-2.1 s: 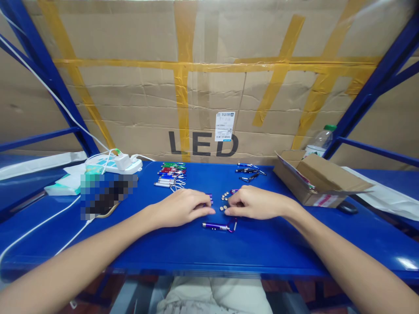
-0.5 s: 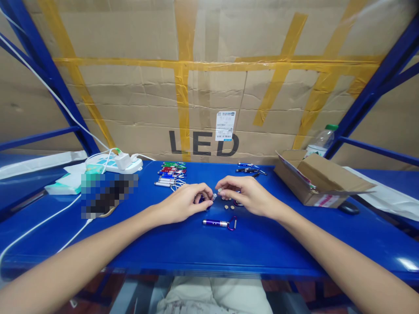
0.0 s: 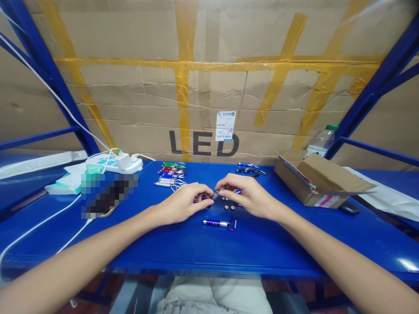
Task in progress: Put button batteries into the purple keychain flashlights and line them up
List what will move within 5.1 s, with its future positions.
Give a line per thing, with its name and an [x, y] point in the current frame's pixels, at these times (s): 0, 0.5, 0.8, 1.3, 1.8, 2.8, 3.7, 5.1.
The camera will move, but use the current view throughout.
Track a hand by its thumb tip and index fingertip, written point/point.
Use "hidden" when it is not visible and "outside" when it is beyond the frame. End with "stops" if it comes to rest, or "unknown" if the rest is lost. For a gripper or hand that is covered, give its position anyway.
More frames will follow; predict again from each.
left hand: [213, 201]/[214, 199] [213, 203]/[213, 201] [212, 204]/[214, 200] [211, 199]/[215, 195] [211, 199]/[214, 196] [212, 201]/[215, 198] [211, 202]/[215, 199] [209, 198]/[218, 186]
right hand: [220, 191]/[217, 192] [218, 197]/[214, 197] [217, 200]/[216, 200] [227, 209]/[228, 209] [225, 208]/[225, 208] [222, 195]/[221, 199] [224, 202]/[224, 204] [233, 188]/[237, 193]

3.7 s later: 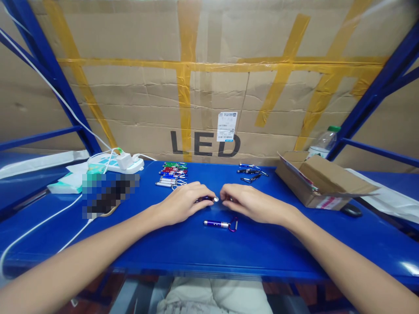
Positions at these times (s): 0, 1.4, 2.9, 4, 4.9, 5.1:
left hand: [212, 203]/[216, 200] [210, 199]/[219, 187] [211, 195]/[216, 197] [214, 192]/[213, 200] [213, 199]/[216, 195] [213, 197]/[215, 193]
right hand: [225, 203]/[225, 205] [234, 189]/[238, 194] [223, 195]/[221, 199] [220, 195]/[219, 199] [216, 195]/[224, 200] [225, 190]/[230, 194]

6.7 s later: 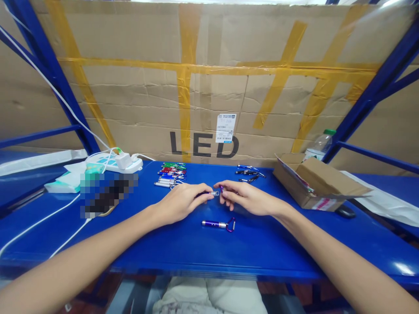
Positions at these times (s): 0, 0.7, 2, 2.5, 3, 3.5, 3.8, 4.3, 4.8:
purple flashlight body: [209, 194] [209, 198] [209, 192] [208, 192] [208, 206] [211, 216] stops
purple end cap with carabiner: [223, 189] [219, 194] [218, 192] [222, 191] [224, 207] [228, 216] stops
left hand: [211, 196]/[213, 196] [214, 202]/[213, 200] [210, 192]/[212, 195] [210, 195]/[210, 193] [211, 211]/[211, 207] [207, 199]/[207, 197] [205, 203]/[206, 200] [210, 202]/[209, 199] [211, 204]/[211, 200]
right hand: [221, 192]/[214, 192] [218, 198]/[221, 208] [217, 197]/[215, 202] [223, 189]/[226, 199] [226, 208]/[230, 214] [225, 196]/[224, 199] [225, 201]/[223, 203] [224, 203]/[225, 205] [223, 206]/[225, 204]

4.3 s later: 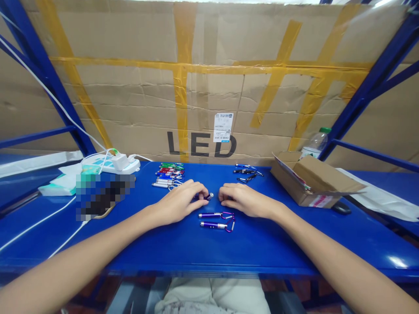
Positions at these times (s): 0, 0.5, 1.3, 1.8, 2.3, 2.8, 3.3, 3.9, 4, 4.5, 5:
left hand: [208, 201]/[207, 198] [209, 203]/[209, 200] [208, 203]/[208, 200] [208, 203]/[209, 199] [209, 203]/[209, 200] [212, 206]/[209, 204] [212, 206]/[210, 204] [208, 201]/[211, 197] [209, 202]/[212, 197] [207, 201]/[212, 199] [202, 189]/[205, 187]
right hand: [222, 202]/[223, 205] [221, 205]/[223, 204] [225, 205]/[226, 207] [225, 202]/[223, 205] [218, 193]/[217, 194] [212, 197]/[212, 196] [209, 203]/[213, 200] [224, 195]/[224, 198] [224, 194]/[224, 198] [221, 200]/[219, 201] [213, 208]/[213, 209]

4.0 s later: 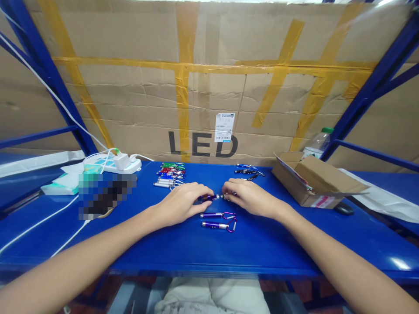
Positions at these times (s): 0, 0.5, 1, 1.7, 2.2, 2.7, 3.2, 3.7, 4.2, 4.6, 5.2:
purple flashlight body: hidden hidden [201, 188] [203, 192] [204, 197] stops
silver button battery: hidden hidden hidden [219, 190] [214, 194] [213, 197] [216, 199] hidden hidden hidden hidden
left hand: [210, 203]/[213, 197] [208, 201]/[213, 199] [203, 189]/[206, 187] [210, 199]/[211, 196] [213, 205]/[213, 202] [213, 204]/[213, 202] [213, 205]/[213, 201] [209, 199]/[211, 195] stops
right hand: [225, 195]/[225, 198] [222, 200]/[220, 201] [214, 208]/[215, 209] [218, 191]/[220, 192] [213, 199]/[213, 192] [212, 200]/[214, 198] [209, 203]/[218, 200] [226, 187]/[226, 191] [224, 199]/[226, 198] [224, 197]/[225, 198] [222, 200]/[222, 203]

